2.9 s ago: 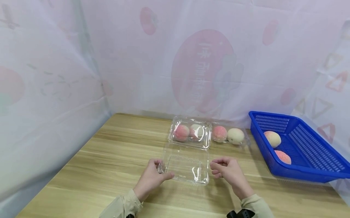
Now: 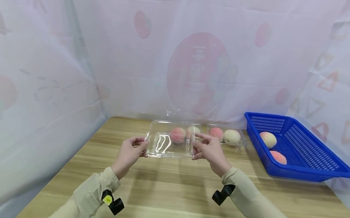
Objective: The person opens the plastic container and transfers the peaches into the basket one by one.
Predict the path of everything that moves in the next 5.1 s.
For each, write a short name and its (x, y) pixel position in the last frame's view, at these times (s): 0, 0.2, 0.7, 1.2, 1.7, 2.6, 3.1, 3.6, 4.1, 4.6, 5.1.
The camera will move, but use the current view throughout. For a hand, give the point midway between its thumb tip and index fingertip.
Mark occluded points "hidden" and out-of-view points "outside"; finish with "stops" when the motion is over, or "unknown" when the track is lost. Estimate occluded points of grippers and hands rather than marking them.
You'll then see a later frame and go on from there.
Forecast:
clear plastic clamshell container: (171, 136) (167, 131) (150, 131) (144, 141) (140, 141) (135, 132) (134, 135) stops
left hand: (144, 141) (140, 137) (125, 136) (116, 142) (113, 142) (151, 131) (165, 142) (168, 140) stops
right hand: (188, 138) (183, 134) (166, 142) (160, 150) (178, 149) (208, 139) (205, 140) (201, 140) (200, 139) (198, 140) (197, 141)

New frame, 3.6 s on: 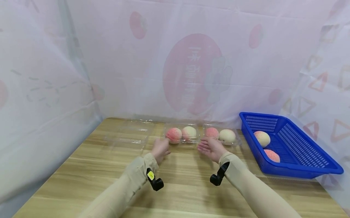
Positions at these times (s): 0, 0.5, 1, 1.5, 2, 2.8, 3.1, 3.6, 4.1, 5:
clear plastic clamshell container: (182, 134) (182, 134) (182, 134) (182, 134) (181, 136) (183, 140) (184, 142) (185, 148) (182, 155) (179, 162)
mostly pink peach: (174, 136) (174, 136) (174, 135) (174, 136) (174, 136) (175, 141) (175, 144) (176, 149) (172, 156) (169, 163)
pale yellow peach with pink blush: (189, 134) (189, 134) (189, 134) (189, 134) (190, 135) (192, 140) (192, 143) (195, 149) (191, 156) (188, 162)
left hand: (165, 141) (164, 138) (164, 140) (164, 141) (164, 141) (163, 147) (162, 149) (163, 154) (156, 160) (156, 167)
right hand: (197, 140) (196, 139) (195, 140) (193, 141) (193, 143) (197, 144) (198, 149) (200, 157) (198, 167) (195, 175)

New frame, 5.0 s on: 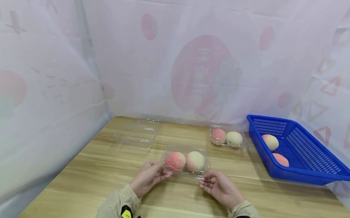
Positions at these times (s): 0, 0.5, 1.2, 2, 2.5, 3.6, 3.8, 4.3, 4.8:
right hand: (201, 175) (201, 175) (198, 150) (184, 159) (181, 163) (180, 166) (179, 166) (179, 163) (179, 163)

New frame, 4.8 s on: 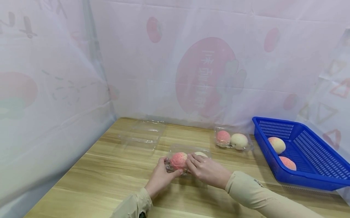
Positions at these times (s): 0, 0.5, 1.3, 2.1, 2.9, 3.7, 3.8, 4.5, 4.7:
right hand: (183, 164) (184, 164) (183, 164) (184, 164) (186, 156) (189, 141) (188, 140) (196, 115) (201, 114)

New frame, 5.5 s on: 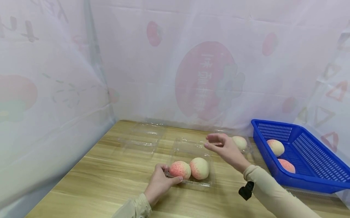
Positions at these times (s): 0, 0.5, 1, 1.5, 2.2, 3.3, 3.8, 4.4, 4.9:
pale yellow peach with pink blush: (199, 168) (199, 168) (199, 168) (197, 168) (195, 168) (196, 169) (196, 169) (196, 162) (199, 156)
right hand: (200, 141) (199, 156) (195, 163) (193, 166) (193, 167) (190, 168) (190, 169) (192, 162) (195, 154)

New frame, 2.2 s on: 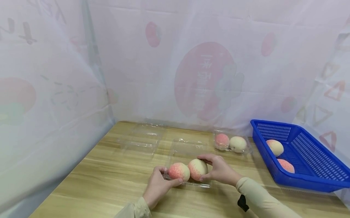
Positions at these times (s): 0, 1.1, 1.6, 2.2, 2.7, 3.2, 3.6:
pale yellow peach with pink blush: (197, 170) (198, 170) (198, 169) (199, 163) (202, 156) (214, 147) (238, 141)
right hand: (193, 168) (191, 169) (191, 169) (192, 162) (196, 155) (209, 146) (231, 140)

